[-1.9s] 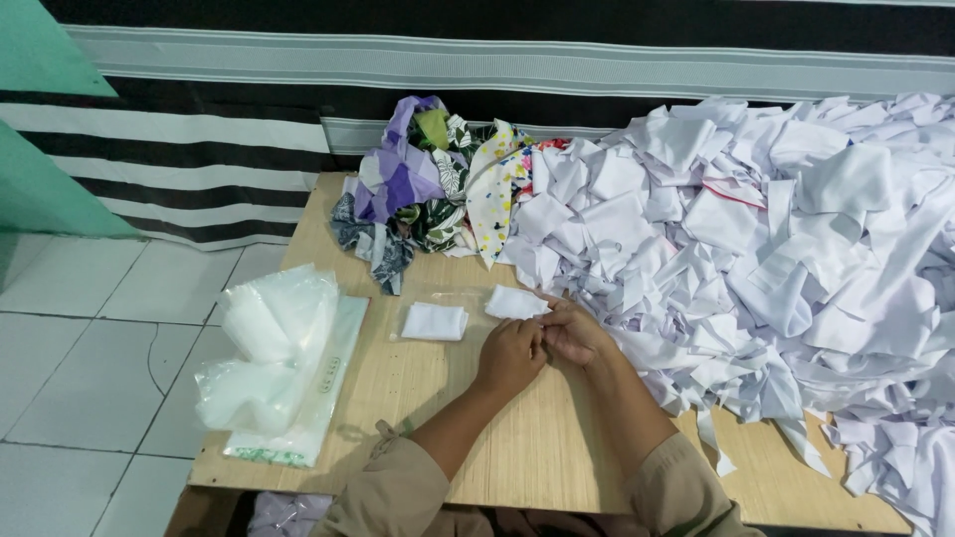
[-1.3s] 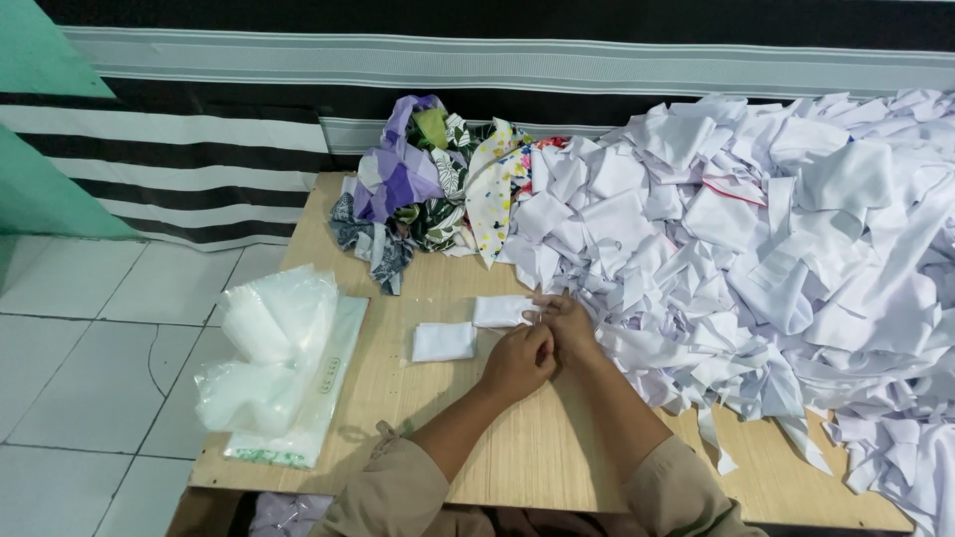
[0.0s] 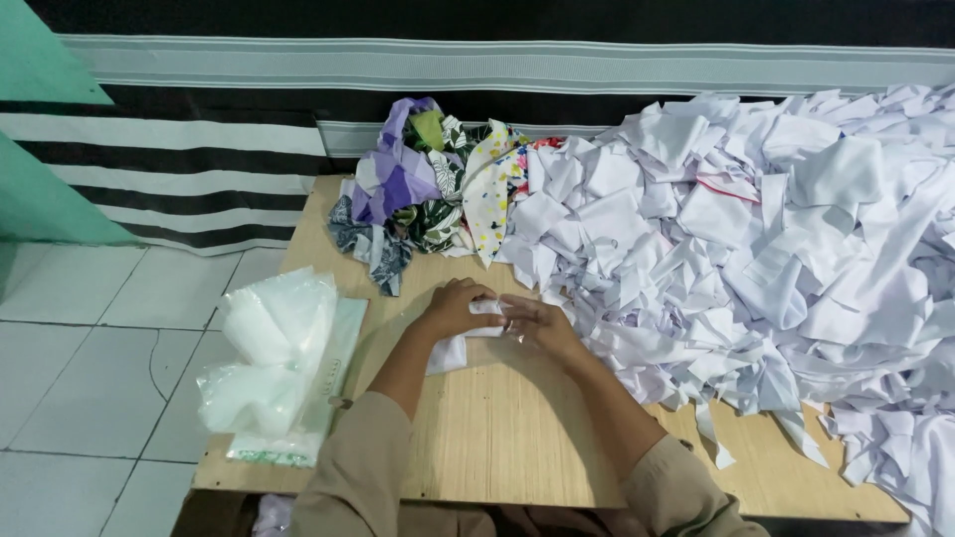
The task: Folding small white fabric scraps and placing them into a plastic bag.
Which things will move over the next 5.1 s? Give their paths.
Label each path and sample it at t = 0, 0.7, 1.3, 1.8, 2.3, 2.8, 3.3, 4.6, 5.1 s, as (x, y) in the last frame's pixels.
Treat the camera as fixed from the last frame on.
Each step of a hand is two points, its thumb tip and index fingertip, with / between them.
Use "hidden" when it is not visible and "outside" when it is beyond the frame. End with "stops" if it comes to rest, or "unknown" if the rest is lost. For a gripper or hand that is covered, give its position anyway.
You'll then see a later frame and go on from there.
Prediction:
clear plastic bag with folded fabric: (463, 337) (471, 304) (481, 289) (496, 282) (484, 229) (473, 215) (475, 221) (478, 235) (478, 235)
small folded white fabric bundle: (486, 316) (467, 274) (469, 289) (478, 291) (468, 240) (456, 226) (459, 229) (462, 241) (462, 241)
wide white fabric scrap: hidden hidden hidden hidden hidden hidden hidden (768, 177) (767, 206)
left hand: (505, 321)/(494, 301) (480, 262)/(465, 262) (473, 263)/(456, 266) (485, 323)/(477, 287) (461, 251)/(452, 246) (465, 251)/(463, 236) (501, 247)/(509, 240) (708, 190)/(696, 189) (734, 176)/(716, 169)
right hand: (518, 327)/(505, 297) (518, 304)/(535, 267) (488, 329)/(494, 302) (511, 313)/(514, 296) (495, 250)/(506, 244) (486, 254)/(481, 233) (520, 258)/(515, 246) (828, 159)/(810, 166) (863, 159)/(841, 167)

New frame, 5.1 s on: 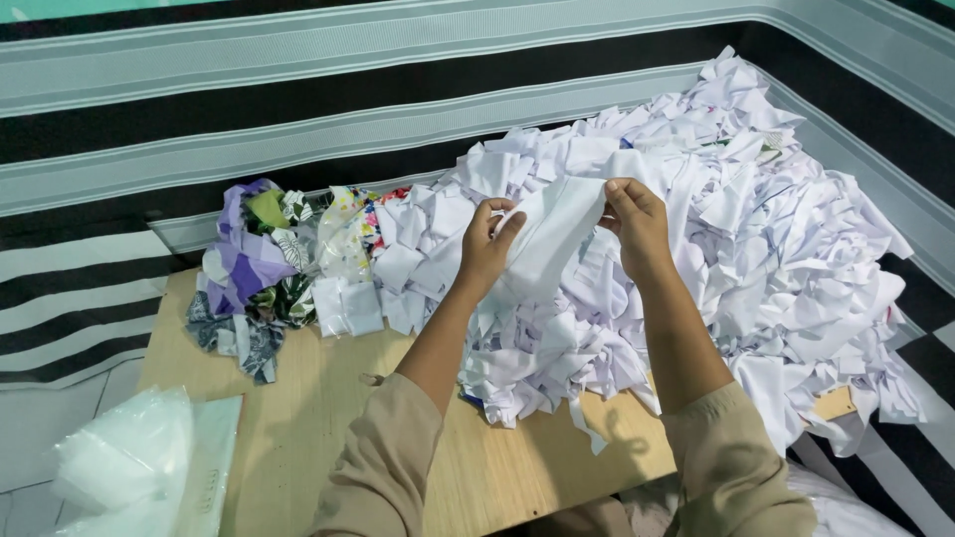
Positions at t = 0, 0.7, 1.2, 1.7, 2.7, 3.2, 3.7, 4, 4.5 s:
wide white fabric scrap: (549, 236) (477, 279) (371, 427) (369, 425) (367, 425) (365, 424) (360, 420) (336, 424) (336, 424)
left hand: (524, 212)/(514, 207) (413, 310)/(413, 299) (288, 419)/(289, 414) (270, 420)/(264, 409) (290, 402)/(287, 394) (309, 440)/(296, 416) (352, 437)/(345, 426) (387, 394)/(381, 382) (496, 281)/(496, 270)
right hand: (611, 182)/(600, 190) (559, 222)/(543, 230) (419, 400)/(417, 375) (441, 391)/(434, 369) (419, 405)/(419, 396) (422, 401)/(423, 394) (410, 417)/(411, 412) (437, 382)/(436, 376) (531, 264)/(534, 249)

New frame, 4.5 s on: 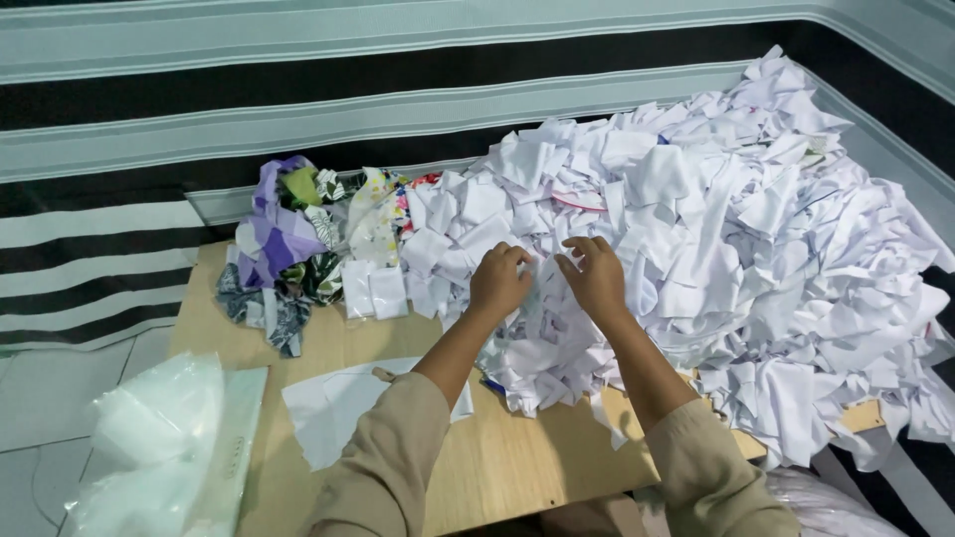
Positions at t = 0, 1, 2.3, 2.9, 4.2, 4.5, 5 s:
long white fabric strip: hidden (556, 261) (608, 216) (579, 174) (547, 188) (552, 173) (569, 251)
left hand: (524, 275)/(525, 265) (559, 232)/(561, 245) (564, 256)/(556, 250) (537, 154)/(537, 172) (534, 125)/(537, 149) (549, 109)/(546, 138) (587, 169)/(571, 130)
right hand: (561, 261)/(566, 246) (559, 281)/(561, 275) (665, 167)/(663, 169) (633, 196)/(634, 184) (587, 227)/(588, 213) (552, 219)/(562, 191) (597, 155)/(601, 143)

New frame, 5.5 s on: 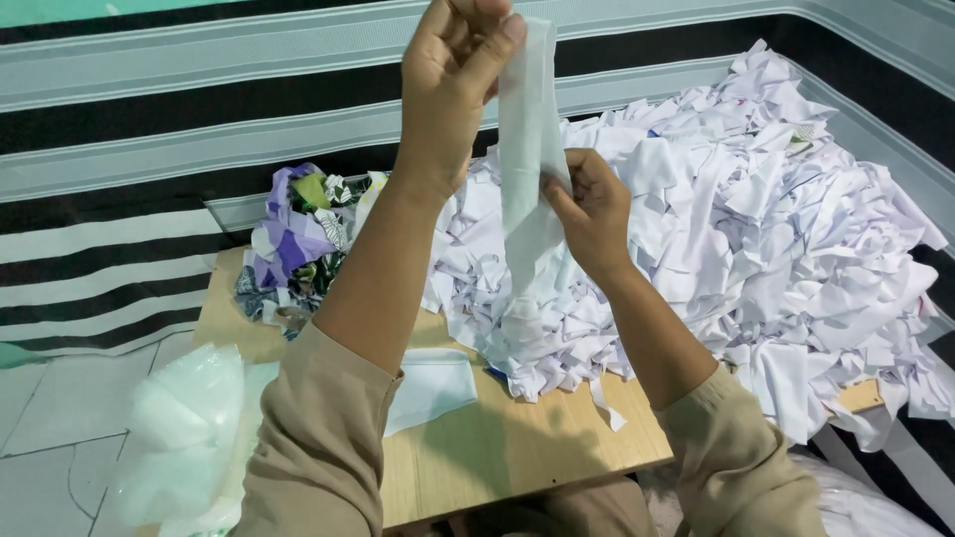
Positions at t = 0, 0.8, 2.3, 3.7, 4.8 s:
long white fabric strip: (531, 164) (478, 177) (405, 381) stops
left hand: (511, 32)/(508, 20) (461, 34)/(433, 18) (305, 400)/(292, 391) (300, 400)/(292, 396) (289, 399)/(290, 400)
right hand: (547, 182)/(548, 165) (496, 291)/(489, 271) (490, 349)/(488, 336) (513, 380)/(512, 360) (499, 369)/(512, 357)

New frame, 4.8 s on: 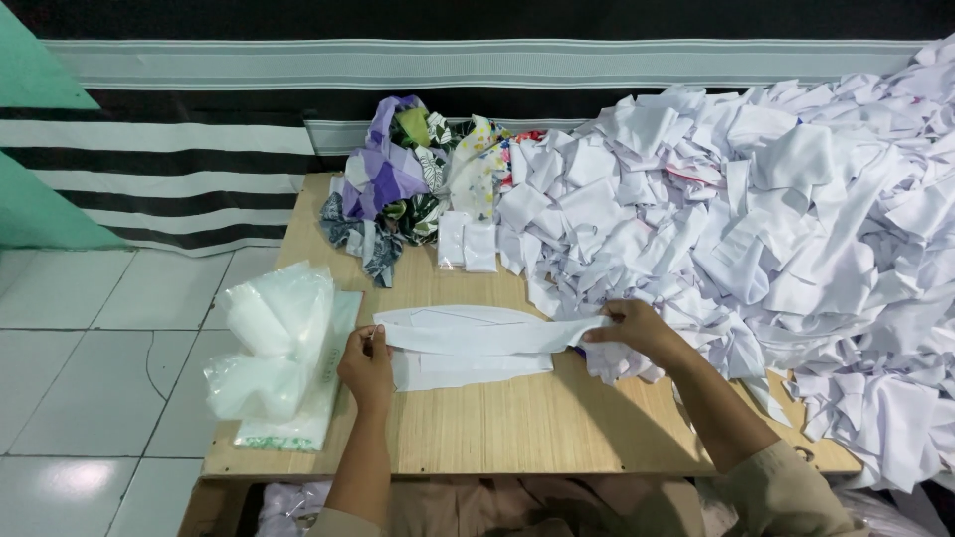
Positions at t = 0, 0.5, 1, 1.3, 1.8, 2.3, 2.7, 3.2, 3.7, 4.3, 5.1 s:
wide white fabric scrap: (466, 359) (466, 359) (466, 359) (466, 359) (466, 359) (466, 359) (466, 359) (458, 344) stops
long white fabric strip: (495, 337) (501, 336) (475, 331) (454, 335) (478, 332) (474, 330) (475, 329) (446, 333) (446, 333) (446, 333) hidden
left hand: (378, 331)/(378, 333) (387, 335)/(382, 333) (418, 330)/(409, 322) (439, 306)/(448, 316) (459, 342)/(449, 308) (428, 320)/(429, 311) (429, 312)/(422, 309) (524, 345)/(526, 333) (530, 352)/(524, 332) (527, 340)/(523, 331) (519, 320)/(517, 311)
right hand: (586, 339)/(599, 330) (598, 311)/(608, 305) (526, 318)/(535, 300) (455, 338)/(457, 311) (517, 321)/(521, 310) (523, 323)/(520, 311) (523, 325)/(523, 313) (535, 307)/(543, 308) (529, 328)/(540, 324) (527, 325)/(536, 305) (528, 315)/(533, 288)

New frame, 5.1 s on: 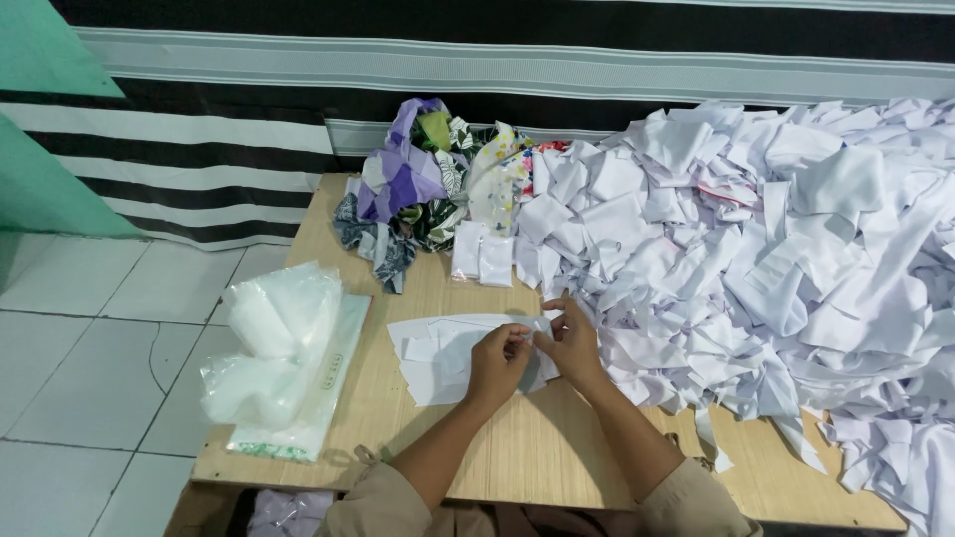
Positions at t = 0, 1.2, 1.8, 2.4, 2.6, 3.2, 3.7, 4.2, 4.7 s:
wide white fabric scrap: (461, 358) (449, 359) (450, 359) (461, 361) (459, 361) (464, 362) (485, 363) (496, 364) (501, 367)
left hand: (528, 344)/(527, 334) (501, 342)/(494, 316) (486, 344)/(476, 316) (440, 325)/(427, 312) (423, 334)/(395, 321) (435, 330)/(422, 329) (482, 328)/(465, 325) (499, 333)/(485, 320) (498, 322)/(491, 305)
right hand: (538, 338)/(545, 310) (526, 342)/(521, 327) (504, 355)/(494, 335) (478, 398)/(476, 342) (478, 402)/(475, 344) (475, 410)/(472, 348) (486, 377)/(484, 352) (485, 372)/(498, 344) (512, 349)/(511, 340)

